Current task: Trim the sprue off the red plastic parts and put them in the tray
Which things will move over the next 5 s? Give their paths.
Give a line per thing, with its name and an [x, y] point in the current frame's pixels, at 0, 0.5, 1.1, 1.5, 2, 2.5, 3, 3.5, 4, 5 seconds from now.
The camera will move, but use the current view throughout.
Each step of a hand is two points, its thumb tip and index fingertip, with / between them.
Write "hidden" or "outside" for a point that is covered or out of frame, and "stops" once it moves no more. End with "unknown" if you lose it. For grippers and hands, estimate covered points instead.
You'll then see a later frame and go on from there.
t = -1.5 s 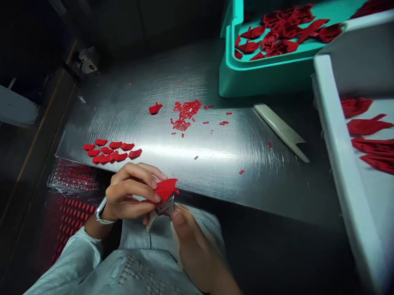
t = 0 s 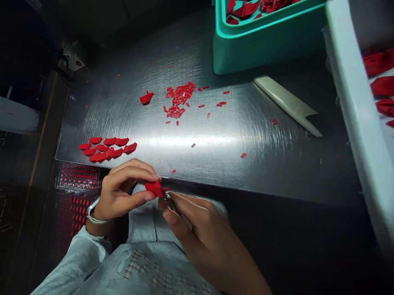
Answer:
side cutters with cream handles: [171, 203] [169, 202] [166, 196] [163, 185] [178, 190] [174, 191] [179, 197] [178, 202] [179, 201] [179, 199]
red plastic part: [154, 188] [155, 184] [158, 183] [155, 179] [94, 135] stops
red plastic part: [147, 98] [147, 98] [147, 98] [147, 98] [147, 98] [147, 98] [152, 141] [160, 179] [170, 183] [178, 191]
left hand: [155, 199]/[161, 180] [159, 191]/[162, 181] [163, 192]/[160, 182] [159, 183]/[159, 176] [99, 132]/[101, 132] [138, 111]/[137, 98] [152, 137]/[159, 134] [163, 177]/[169, 172] [172, 180]/[172, 175] [182, 191]/[171, 183]
right hand: [159, 205]/[168, 228] [157, 202]/[169, 227] [157, 195]/[175, 225] [156, 186]/[161, 213] [179, 181]/[168, 201] [172, 186]/[165, 206] [181, 185]/[164, 211] [176, 199]/[168, 221] [176, 209]/[172, 224] [179, 197]/[174, 226]

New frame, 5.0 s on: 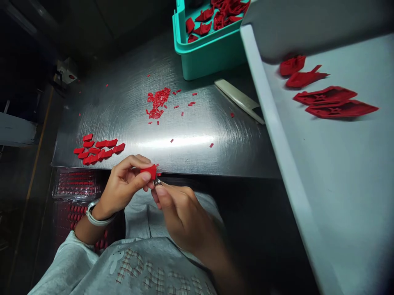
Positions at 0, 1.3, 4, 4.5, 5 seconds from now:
side cutters with cream handles: [157, 184] [153, 193] hidden hidden hidden
red plastic part: [149, 172] [79, 146] [73, 227] [72, 236] hidden
left hand: [154, 174]/[150, 171] [80, 146]/[80, 145] [77, 223]/[77, 223] [76, 232]/[74, 232] [59, 219]/[59, 215]
right hand: [155, 181]/[155, 208] [147, 192]/[150, 208] unknown

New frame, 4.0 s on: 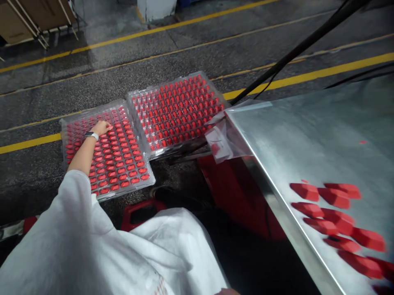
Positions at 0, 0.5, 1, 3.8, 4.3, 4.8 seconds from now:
red plastic part: [108, 126] [100, 129] hidden hidden hidden hidden
red plastic part: [305, 191] [305, 191] [305, 191] [91, 130] hidden hidden
red plastic part: [308, 210] [308, 210] [308, 210] hidden [84, 134] hidden
left hand: [113, 129]/[112, 126] [105, 130]/[102, 127] [125, 120]/[127, 115] [96, 131]/[94, 127] [89, 135]/[87, 131] [90, 127]/[92, 121]

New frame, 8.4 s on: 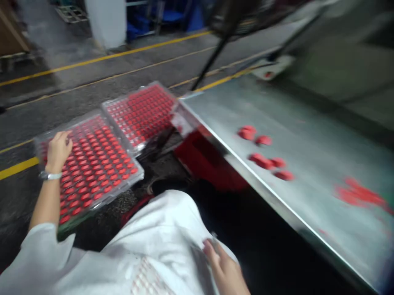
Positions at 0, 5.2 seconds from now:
left hand: [73, 140]/[75, 133] [94, 135]/[93, 133]

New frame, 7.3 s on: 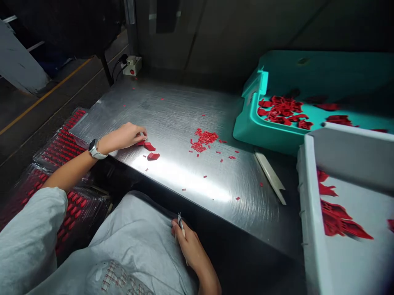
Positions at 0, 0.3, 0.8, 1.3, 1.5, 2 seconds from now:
red plastic part: [140, 142] [138, 143] [145, 138] [152, 139] stops
left hand: [145, 138]/[145, 140] [137, 140]/[147, 139] [138, 135]/[148, 140] [147, 139]/[152, 143] [146, 144]/[151, 146] [149, 138]/[153, 134]

